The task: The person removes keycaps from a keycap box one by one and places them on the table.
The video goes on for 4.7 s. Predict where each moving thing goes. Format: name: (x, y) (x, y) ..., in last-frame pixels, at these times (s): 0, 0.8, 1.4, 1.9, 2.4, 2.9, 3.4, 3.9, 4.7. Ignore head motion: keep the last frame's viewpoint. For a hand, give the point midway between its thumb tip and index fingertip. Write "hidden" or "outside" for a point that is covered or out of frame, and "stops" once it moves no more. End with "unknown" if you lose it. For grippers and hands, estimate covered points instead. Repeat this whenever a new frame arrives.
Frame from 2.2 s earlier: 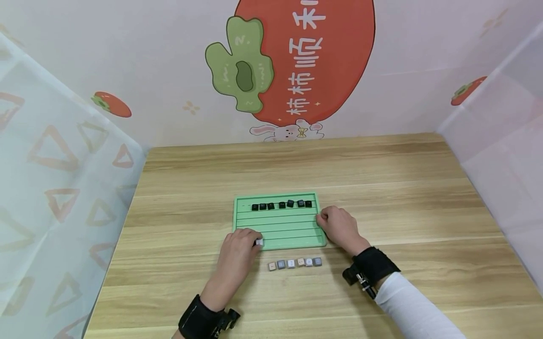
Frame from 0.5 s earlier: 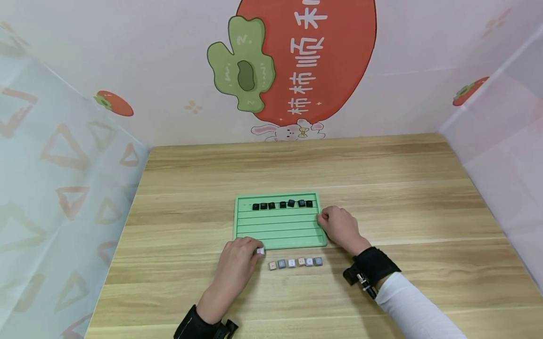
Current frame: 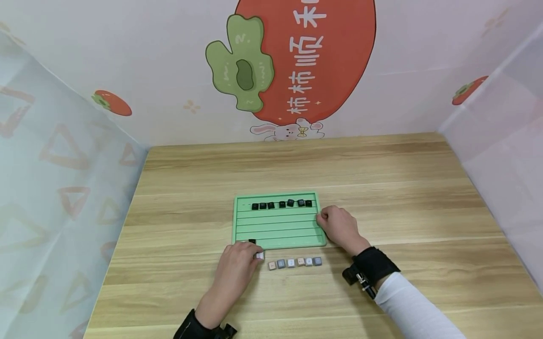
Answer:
left hand: (259, 259) (258, 266) (260, 267) (259, 263) (257, 257) (254, 253) (252, 251) (249, 246) (250, 242)

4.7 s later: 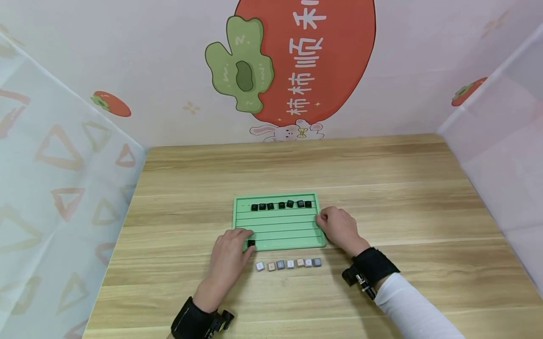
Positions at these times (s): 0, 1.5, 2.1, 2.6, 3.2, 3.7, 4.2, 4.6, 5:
black keycap: (251, 243) (251, 243) (252, 245) (250, 248) (249, 253) (248, 259) (248, 265) stops
left hand: (250, 243) (249, 243) (249, 246) (248, 249) (245, 254) (245, 259) (245, 265) stops

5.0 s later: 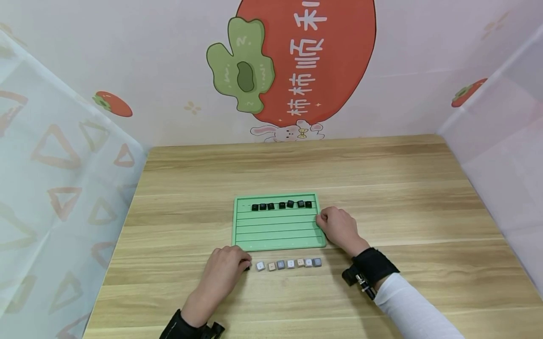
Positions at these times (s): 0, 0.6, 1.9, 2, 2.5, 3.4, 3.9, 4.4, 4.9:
left hand: (246, 265) (250, 256) (264, 236) (266, 235) (273, 229) (292, 217) (302, 209) (308, 206) (306, 207)

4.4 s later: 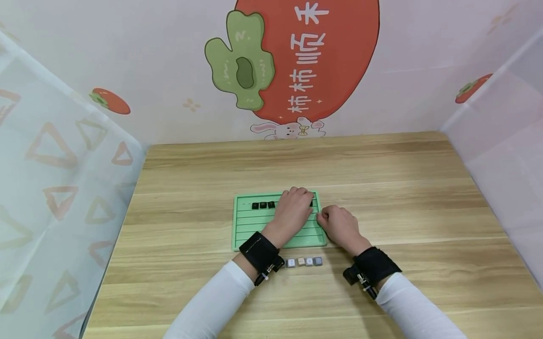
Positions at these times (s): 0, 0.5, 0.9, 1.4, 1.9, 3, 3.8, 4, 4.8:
black keycap: (311, 203) hidden hidden hidden (312, 211) (309, 220) (312, 229) (312, 232) (317, 247)
left hand: (309, 204) (307, 206) (306, 204) (307, 206) (310, 215) (307, 224) (310, 233) (311, 236) (316, 251)

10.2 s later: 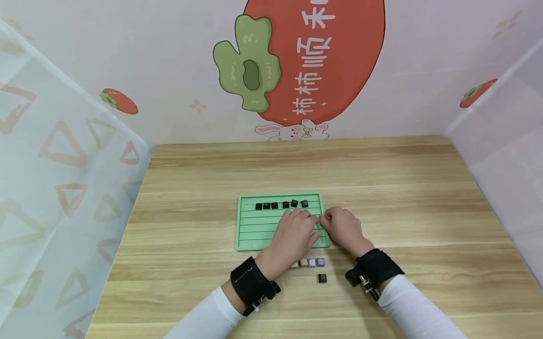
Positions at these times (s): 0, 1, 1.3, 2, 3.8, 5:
left hand: (315, 230) (309, 219) (308, 216) (306, 211) (301, 204) (309, 213)

